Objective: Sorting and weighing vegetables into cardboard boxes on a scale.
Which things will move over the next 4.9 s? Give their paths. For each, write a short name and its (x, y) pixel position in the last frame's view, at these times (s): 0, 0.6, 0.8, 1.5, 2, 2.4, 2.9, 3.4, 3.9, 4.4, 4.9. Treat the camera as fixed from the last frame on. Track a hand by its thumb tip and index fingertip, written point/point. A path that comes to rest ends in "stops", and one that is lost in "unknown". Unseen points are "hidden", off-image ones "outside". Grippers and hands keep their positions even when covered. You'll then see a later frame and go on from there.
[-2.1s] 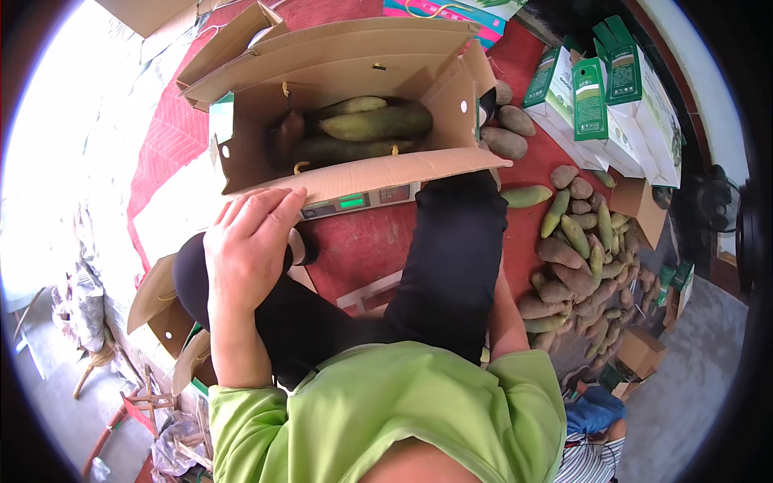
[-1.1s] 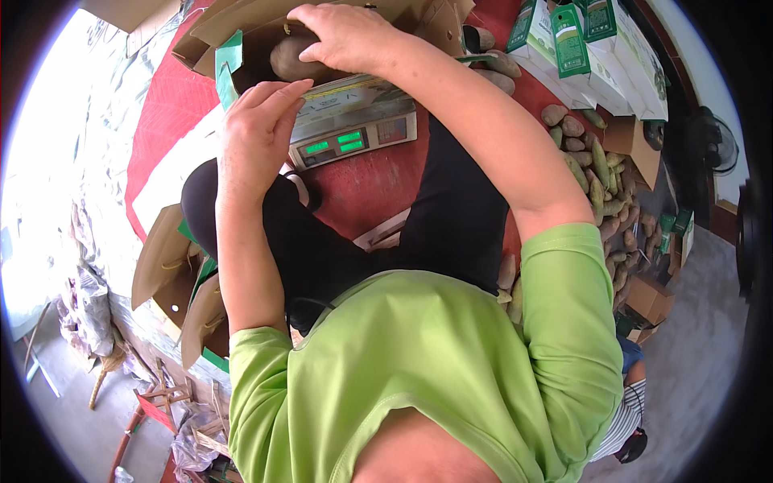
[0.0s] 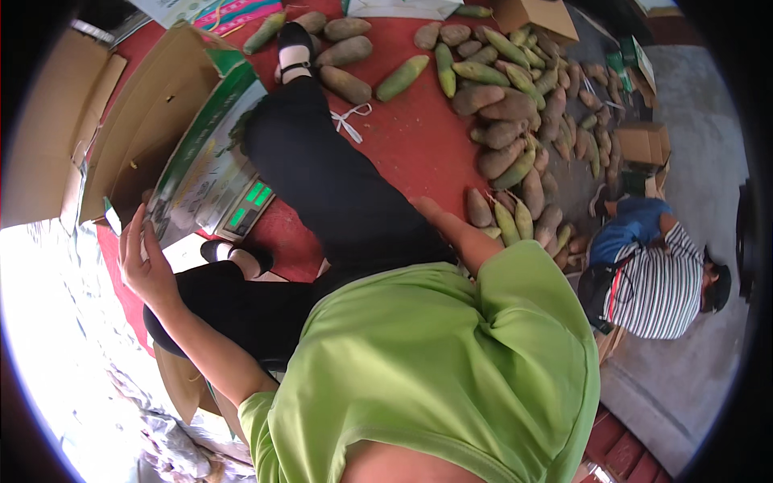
long green radish: hidden (434, 239) (450, 255) hidden hidden hidden (393, 161) (375, 153) (379, 140) (383, 142) (397, 136)
left hand: (136, 240)/(131, 221) (126, 249)/(122, 234) (147, 219)/(143, 206) (130, 253)/(123, 240) (134, 250)/(127, 240) (138, 248)/(132, 237) (144, 251)/(134, 233) (151, 251)/(142, 234) (145, 242)/(136, 226) (134, 247)/(121, 232) (132, 251)/(120, 235)
right hand: (393, 214)/(395, 217) (436, 231)/(435, 227) (434, 240)/(432, 238) (428, 253)/(419, 240) (418, 242)/(417, 234) (422, 211)/(421, 204) (403, 170)/(400, 147) (398, 160)/(392, 139) (388, 149)/(384, 128) (389, 148)/(388, 127) (410, 134)/(415, 122)

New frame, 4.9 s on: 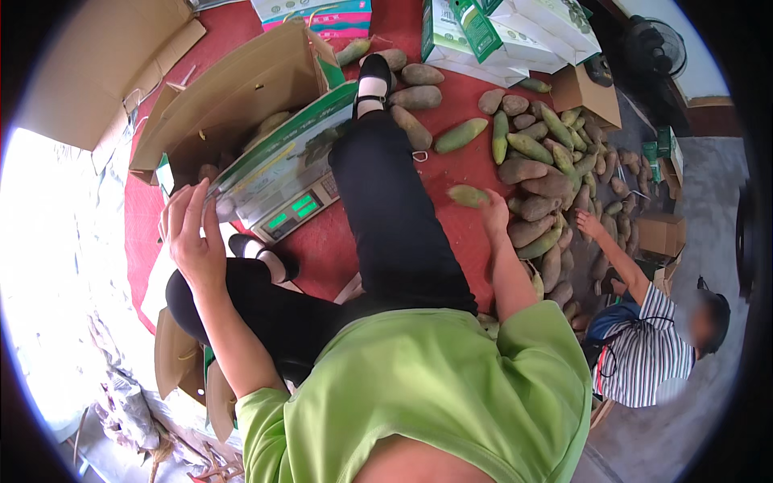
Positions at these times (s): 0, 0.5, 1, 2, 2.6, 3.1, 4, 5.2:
green and white cardboard box: (181, 360) (181, 360) (181, 360) (194, 357) (192, 356) (208, 366) (213, 357) (213, 357)
long green radish: (469, 196) (456, 176) stops
left hand: (209, 200)/(205, 181) (208, 207)/(202, 186) (199, 218)/(191, 204) (225, 351)/(217, 349) (229, 362)/(227, 360) (249, 380)/(248, 372) (149, 200)/(130, 192) (176, 199)/(164, 209)
right hand: (480, 198)/(487, 189) (470, 123)/(468, 115) (324, 72)/(330, 48) (331, 65)/(334, 58) (325, 72)/(329, 63) (319, 71)/(323, 60) (343, 52)/(344, 44) (347, 68)/(352, 56)

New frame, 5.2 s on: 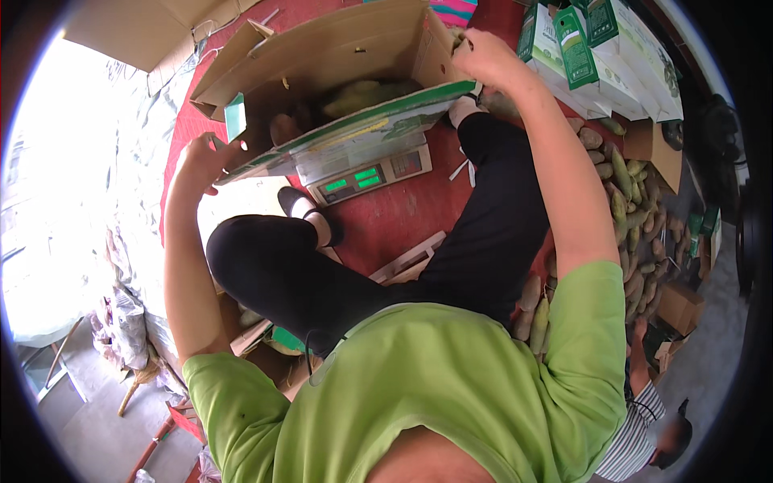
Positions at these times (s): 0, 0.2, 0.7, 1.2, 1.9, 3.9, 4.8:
green and white cardboard box: (344, 99) (341, 98) (342, 94) (330, 96) (211, 210) (198, 254) (198, 254)
left hand: (237, 144)/(220, 151) (234, 147)/(223, 158) (219, 146)/(204, 153) (266, 162)/(261, 163) (167, 294)/(165, 292) (370, 158)/(375, 146) (365, 165)/(368, 153)
right hand: (454, 60)/(458, 47) (452, 63)/(461, 61) (448, 39)/(460, 17) (396, 0)/outside (175, 150)/(177, 150) (594, 44)/(612, 38) (608, 12)/(615, 1)

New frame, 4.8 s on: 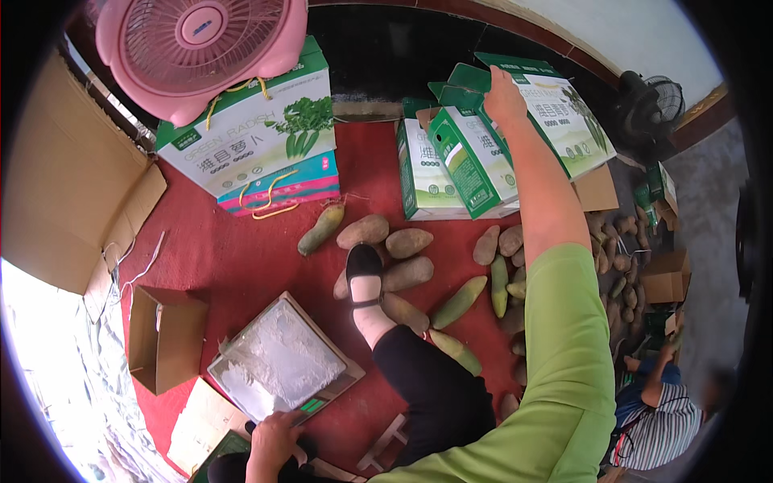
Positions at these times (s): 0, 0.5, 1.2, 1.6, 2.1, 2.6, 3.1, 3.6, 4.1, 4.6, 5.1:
green and white cardboard box: (553, 123) (553, 129) (595, 208) (524, 315) (248, 450) (244, 415) (247, 407) (250, 394) stops
long green radish: (455, 351) (455, 351) (455, 351) (455, 351) (455, 351) (455, 351) (455, 351) (455, 351) (455, 351) (450, 340) (442, 341)
left hand: (302, 432)/(299, 418) (306, 435)/(302, 425) (290, 451)/(286, 438) (277, 458)/(271, 443) (236, 469)/(192, 463) outside/(243, 476) (256, 479)/(252, 467) (258, 476)/(255, 461) (250, 477)/(249, 461) outside/(235, 463) outside/(236, 466)
right hand: (488, 92)/(491, 69) (482, 95)/(485, 92) (644, 213)/(646, 198) unknown

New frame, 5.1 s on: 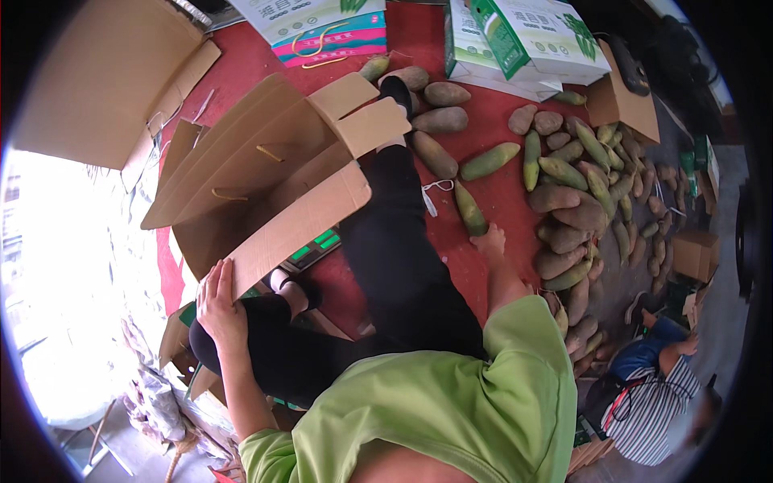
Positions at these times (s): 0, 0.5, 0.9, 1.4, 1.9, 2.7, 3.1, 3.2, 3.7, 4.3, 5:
long green radish: (470, 209) (474, 221) (490, 208) (210, 212) (269, 212) hidden hidden hidden hidden hidden (289, 207)
long brown radish: (581, 216) (581, 216) (581, 216) (581, 216) (581, 216) (581, 216) (580, 213) (581, 214) (572, 215) (556, 223) (339, 118)
left hand: (225, 297)/(226, 261) (231, 289)/(230, 257) (231, 284)/(232, 260) (230, 283)/(233, 258) (228, 285)/(231, 257) (225, 282)/(228, 254) (219, 295)/(221, 262) (222, 294)/(225, 260) (224, 298)/(223, 263) (233, 292)/(230, 263) (240, 286)/(236, 265)
right hand: (472, 241)/(491, 223) (473, 240)/(484, 229) (505, 222)/(508, 211) (365, 147)/(335, 96) (278, 189)/(273, 169) (549, 209)/(557, 201) (585, 218)/(611, 216) (589, 217)/(615, 215) (581, 210)/(600, 212) (550, 225)/(577, 215) (395, 144)/(391, 46)

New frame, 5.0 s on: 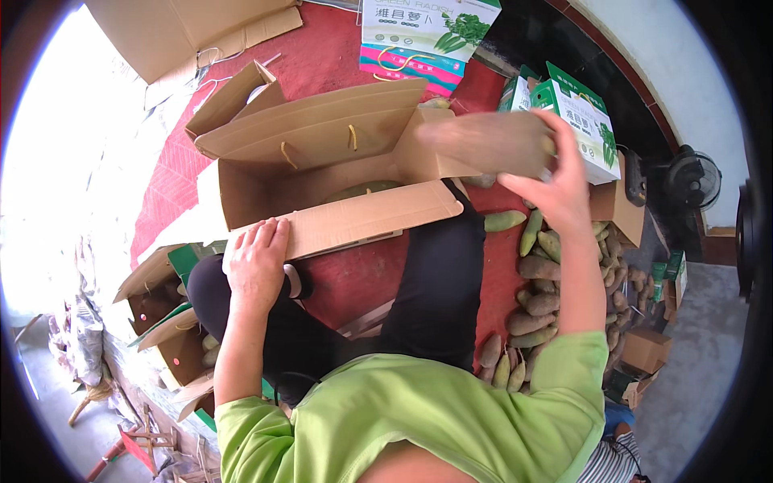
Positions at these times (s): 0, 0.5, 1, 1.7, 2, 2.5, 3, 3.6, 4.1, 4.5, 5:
long brown radish: (489, 142) (354, 171) (384, 170) (384, 170) (384, 170) (384, 170) hidden hidden hidden hidden hidden
left hand: (276, 245)/(281, 222) (277, 244)/(283, 223) (262, 237)/(276, 212) (264, 232)/(276, 211) (272, 229)/(279, 211) (269, 229)/(280, 209) (263, 231)/(277, 208) (259, 234)/(275, 208) (252, 236)/(269, 209) (248, 230)/(265, 206) (248, 226)/(264, 203)
right hand: (505, 178)/(530, 114) (379, 152)/(389, 126) (481, 226)/(484, 218) (433, 317)/(431, 318) (432, 306)/(430, 306) (432, 324)/(431, 324) (424, 330)/(425, 330) (425, 320)/(426, 321) unknown

